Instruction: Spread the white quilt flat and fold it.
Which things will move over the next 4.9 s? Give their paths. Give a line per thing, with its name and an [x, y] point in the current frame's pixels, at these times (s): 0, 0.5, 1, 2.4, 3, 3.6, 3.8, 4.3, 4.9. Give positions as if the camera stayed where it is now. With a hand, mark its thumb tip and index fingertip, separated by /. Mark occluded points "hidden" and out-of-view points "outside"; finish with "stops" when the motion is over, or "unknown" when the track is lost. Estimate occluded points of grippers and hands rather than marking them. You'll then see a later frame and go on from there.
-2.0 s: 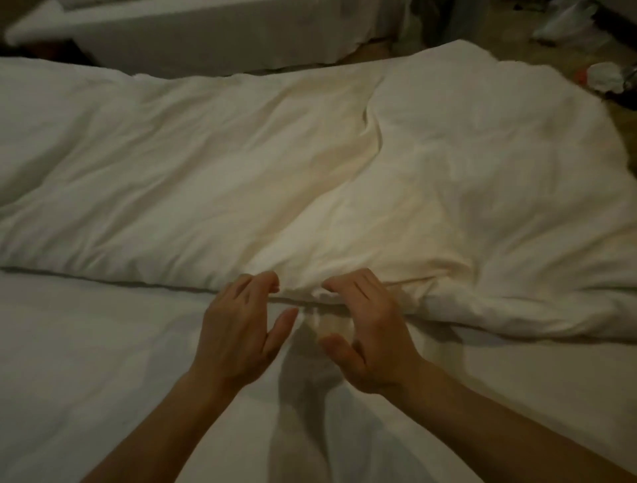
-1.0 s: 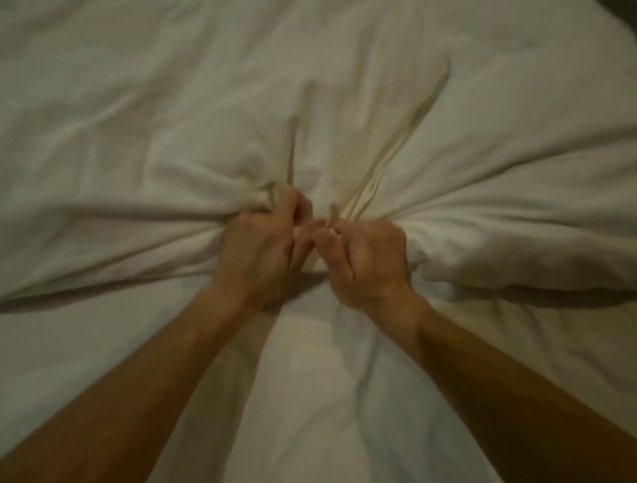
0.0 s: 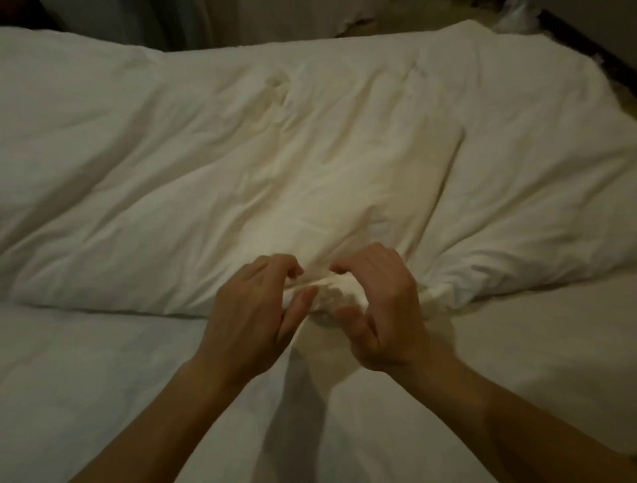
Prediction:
white quilt: [289, 179] [150, 190] [176, 201] outside outside outside outside outside outside
left hand: [312, 277]/[299, 272] [140, 295]/[134, 272] [161, 235]/[158, 249] outside outside outside outside outside outside
right hand: [341, 278]/[333, 271] [154, 296]/[198, 266] [167, 245]/[210, 252] outside outside/[34, 311] outside outside outside outside

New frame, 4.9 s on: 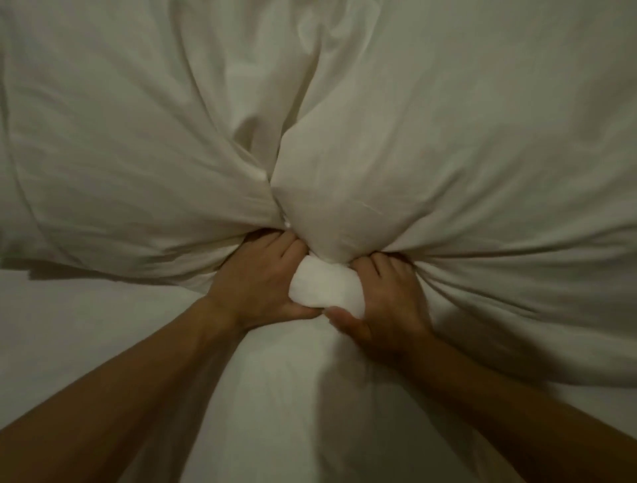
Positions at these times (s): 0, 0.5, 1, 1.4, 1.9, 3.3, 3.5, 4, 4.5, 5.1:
white quilt: [358, 154] [419, 209] [445, 312] [240, 271] [198, 290] [16, 248] outside [47, 300] outside [102, 249]
left hand: [331, 303]/[301, 261] outside/[331, 470] outside outside/[70, 400] outside/[38, 456] outside outside outside outside [19, 171]/[19, 222]
right hand: [325, 293]/[354, 272] [438, 472]/[440, 416] outside outside/[164, 395] outside/[116, 456] outside outside outside outside outside/[43, 155]

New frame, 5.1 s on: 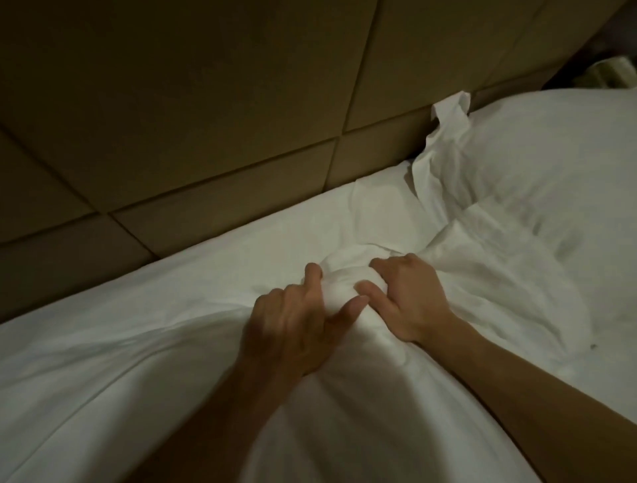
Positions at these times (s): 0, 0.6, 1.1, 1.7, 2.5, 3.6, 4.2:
white quilt: [318, 398] [356, 380] [389, 396] [453, 425] [452, 473] outside outside
left hand: [358, 302]/[313, 297] [362, 259]/[318, 245] [458, 266]/[418, 238] [502, 218]/[438, 199] [506, 308]/[457, 283] outside outside
right hand: [357, 275]/[379, 289] [378, 247]/[376, 254] [498, 294]/[471, 279] [617, 424]/[569, 393] [587, 407]/[557, 430] outside outside

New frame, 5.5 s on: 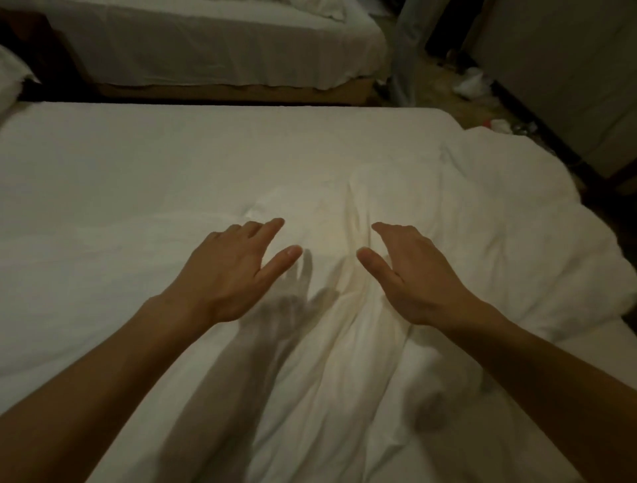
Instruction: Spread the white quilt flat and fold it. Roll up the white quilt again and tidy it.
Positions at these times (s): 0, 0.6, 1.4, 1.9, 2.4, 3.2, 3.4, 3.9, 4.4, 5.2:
white quilt: [318, 319] [318, 319] [476, 252] [507, 257] [489, 268] [442, 280] stops
left hand: [301, 250]/[291, 215] [529, 290]/[481, 258] [598, 285]/[561, 268] outside outside/[633, 280] outside outside outside outside outside
right hand: [372, 253]/[377, 222] [573, 293]/[542, 277] [605, 282]/[584, 265] outside outside outside outside outside outside outside

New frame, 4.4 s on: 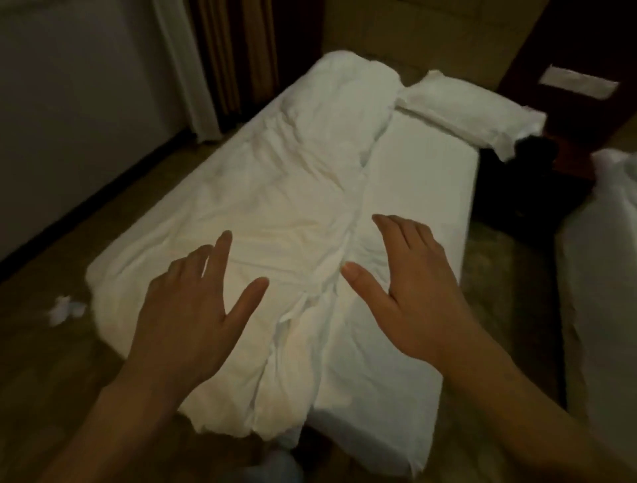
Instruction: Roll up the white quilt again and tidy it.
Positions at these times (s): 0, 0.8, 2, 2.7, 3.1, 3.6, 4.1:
white quilt: [274, 219] [274, 219] [247, 292] [297, 289] [306, 298] [269, 269] [252, 261]
left hand: [255, 280]/[218, 233] [221, 371]/[145, 352] [248, 356]/[241, 359] [307, 368]/[287, 371] [317, 344]/[292, 354] [301, 333]/[273, 343] [275, 355]/[243, 372]
right hand: [348, 256]/[367, 214] [368, 283]/[337, 244] [267, 320]/[262, 313] [322, 334]/[303, 321] [328, 326]/[309, 312] [315, 325]/[292, 305] [292, 324]/[268, 307]

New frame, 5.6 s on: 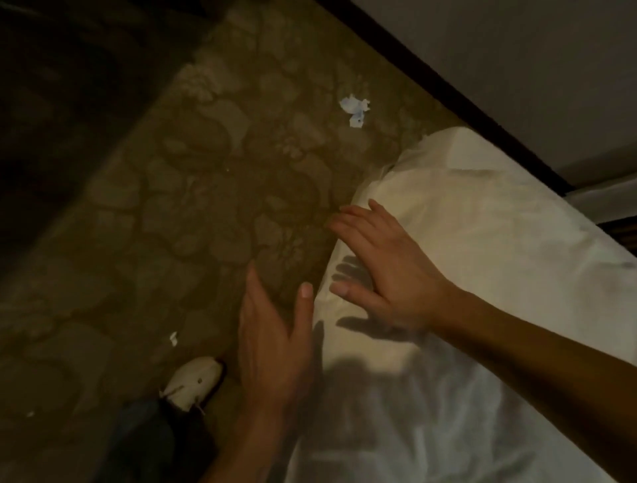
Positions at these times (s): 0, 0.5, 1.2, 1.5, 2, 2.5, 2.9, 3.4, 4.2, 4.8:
white quilt: [478, 329] [466, 329] [453, 321] [455, 327] [457, 354] [462, 407] [433, 378] [440, 370] [518, 348] [478, 344]
left hand: [308, 286]/[252, 255] [325, 341]/[274, 339] [317, 347]/[295, 346] [319, 352]/[294, 344] [564, 458]/[458, 369] outside outside outside outside outside
right hand: [330, 273]/[332, 222] [314, 326]/[319, 302] [311, 334]/[315, 307] [321, 336]/[345, 312] [537, 390]/[525, 326] outside outside outside outside outside

